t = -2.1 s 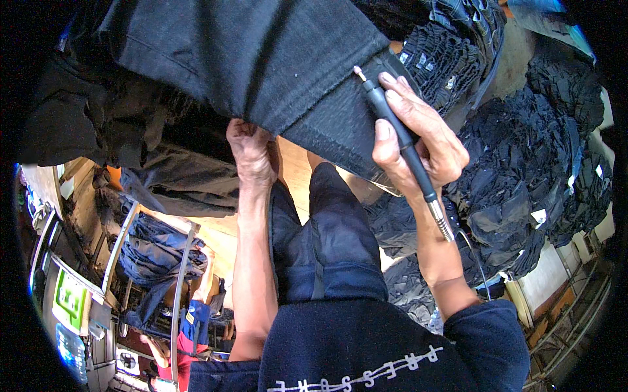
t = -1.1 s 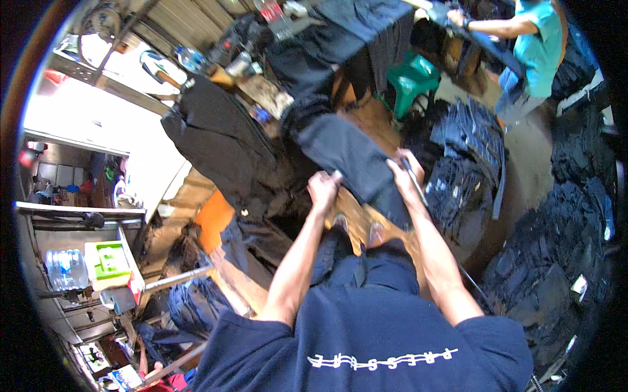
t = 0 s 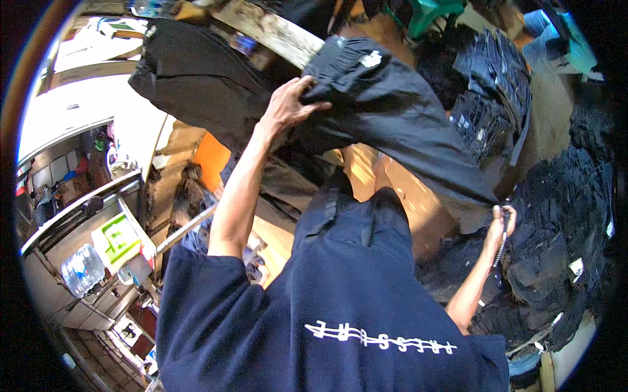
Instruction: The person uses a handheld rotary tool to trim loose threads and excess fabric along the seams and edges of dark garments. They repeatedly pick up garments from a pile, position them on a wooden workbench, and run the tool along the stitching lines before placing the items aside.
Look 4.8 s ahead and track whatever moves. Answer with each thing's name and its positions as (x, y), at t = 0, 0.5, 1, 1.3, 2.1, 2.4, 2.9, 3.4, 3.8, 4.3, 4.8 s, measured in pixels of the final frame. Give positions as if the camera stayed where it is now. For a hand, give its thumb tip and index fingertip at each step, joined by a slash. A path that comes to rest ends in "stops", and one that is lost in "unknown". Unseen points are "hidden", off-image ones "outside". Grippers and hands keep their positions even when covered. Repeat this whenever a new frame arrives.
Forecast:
black corded rotary tool: (503, 235) (544, 160) (422, 157) (507, 168) (360, 110) (357, 114) (357, 113) (358, 110) (358, 108) (358, 104) (358, 101)
black elastic-waist shorts: (397, 122) (439, 141) (380, 103) (384, 108) (355, 80) (351, 80) (350, 81) (351, 80) (349, 79) stops
left hand: (333, 107)/(317, 83) (397, 94)/(362, 84) (353, 45)/(323, 28) (355, 103)/(330, 79) (335, 107)/(313, 81) (331, 108)/(312, 81) (332, 106)/(311, 80) stops
right hand: (498, 206)/(504, 206) (528, 128)/(536, 126) (399, 151)/(409, 137) (504, 133)/(506, 133) (346, 104)/(345, 92) (345, 109)/(342, 98) (346, 108)/(343, 97) (347, 105)/(344, 93) (348, 102)/(345, 91) (347, 101)/(347, 89) (348, 98)/(348, 86)

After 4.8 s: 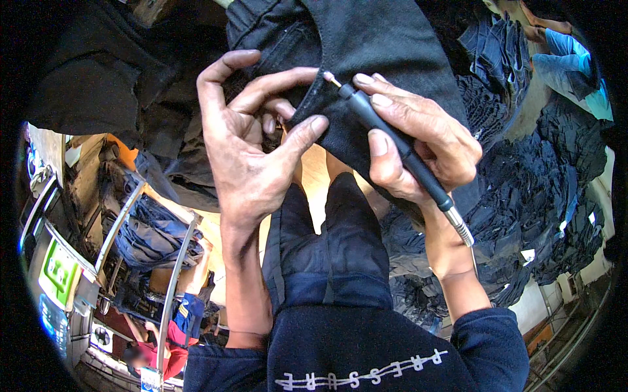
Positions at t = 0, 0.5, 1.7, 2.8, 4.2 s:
black corded rotary tool: (402, 149) (405, 143) (470, 221) (459, 175) (431, 233)
black elastic-waist shorts: (373, 54) (372, 48) (366, 78) (370, 79) (371, 125)
left hand: (325, 119)/(254, 57) (327, 122)/(257, 59) (244, 6)/outside (385, 62)/outside (385, 181)/(340, 146)
right hand: (373, 125)/(380, 94) (376, 118)/(382, 89) (444, 189)/(471, 177) (429, 167)/(461, 148) (418, 217)/(423, 207)

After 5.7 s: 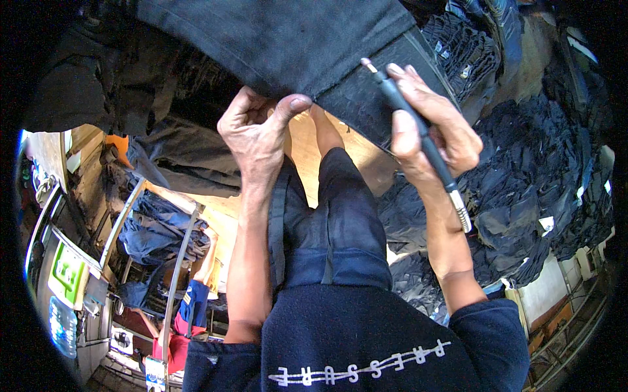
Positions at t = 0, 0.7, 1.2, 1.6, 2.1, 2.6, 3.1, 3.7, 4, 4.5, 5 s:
black corded rotary tool: (421, 135) (391, 145) (401, 141) (406, 138) (414, 133) (422, 126) (427, 121) (443, 124) (492, 121) (446, 103) (479, 214)
black elastic-waist shorts: (275, 39) (270, 37) (272, 41) (271, 40) (269, 38) (269, 36) (270, 31) (252, 5) outside outside (442, 119)
left hand: (298, 89)/(281, 85) (290, 83)/(281, 82) (291, 82)/(279, 72) (290, 83)/(280, 73) (289, 83)/(277, 74) (286, 88)/(278, 70) (290, 85)/(280, 82) (291, 85)/(286, 83) (227, 100)/(190, 76) unknown
right hand: (404, 106)/(406, 78) (367, 126)/(363, 104) (375, 118)/(376, 95) (382, 112)/(384, 88) (391, 105)/(396, 83) (404, 99)/(408, 72) (411, 93)/(417, 68) (435, 83)/(442, 63) (484, 46)/(476, 37) (441, 60)/(455, 49) (498, 196)/(505, 197)

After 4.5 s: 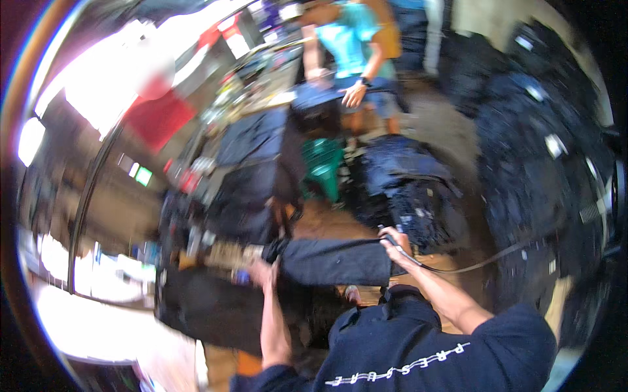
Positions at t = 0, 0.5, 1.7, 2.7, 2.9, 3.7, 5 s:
black corded rotary tool: (397, 247) (475, 247) (463, 280) (481, 283) (466, 246) (457, 243) (393, 253)
black elastic-waist shorts: (324, 262) (397, 253) outside (340, 373) (345, 355) hidden hidden
black elastic-waist shorts: (427, 211) (427, 211) (427, 211) (427, 211) (427, 211) (444, 209) (381, 262)
left hand: (279, 261)/(256, 256) (322, 235)/(327, 236) outside (387, 354)/(376, 346) (377, 336)/(368, 329) (438, 209)/(422, 190) (337, 273)/(320, 257)
right hand: (383, 240)/(382, 234) (471, 230)/(471, 226) (440, 277)/(440, 272) (468, 268)/(467, 266) (448, 235)/(456, 228) (446, 230)/(450, 221) (376, 259)/(380, 243)

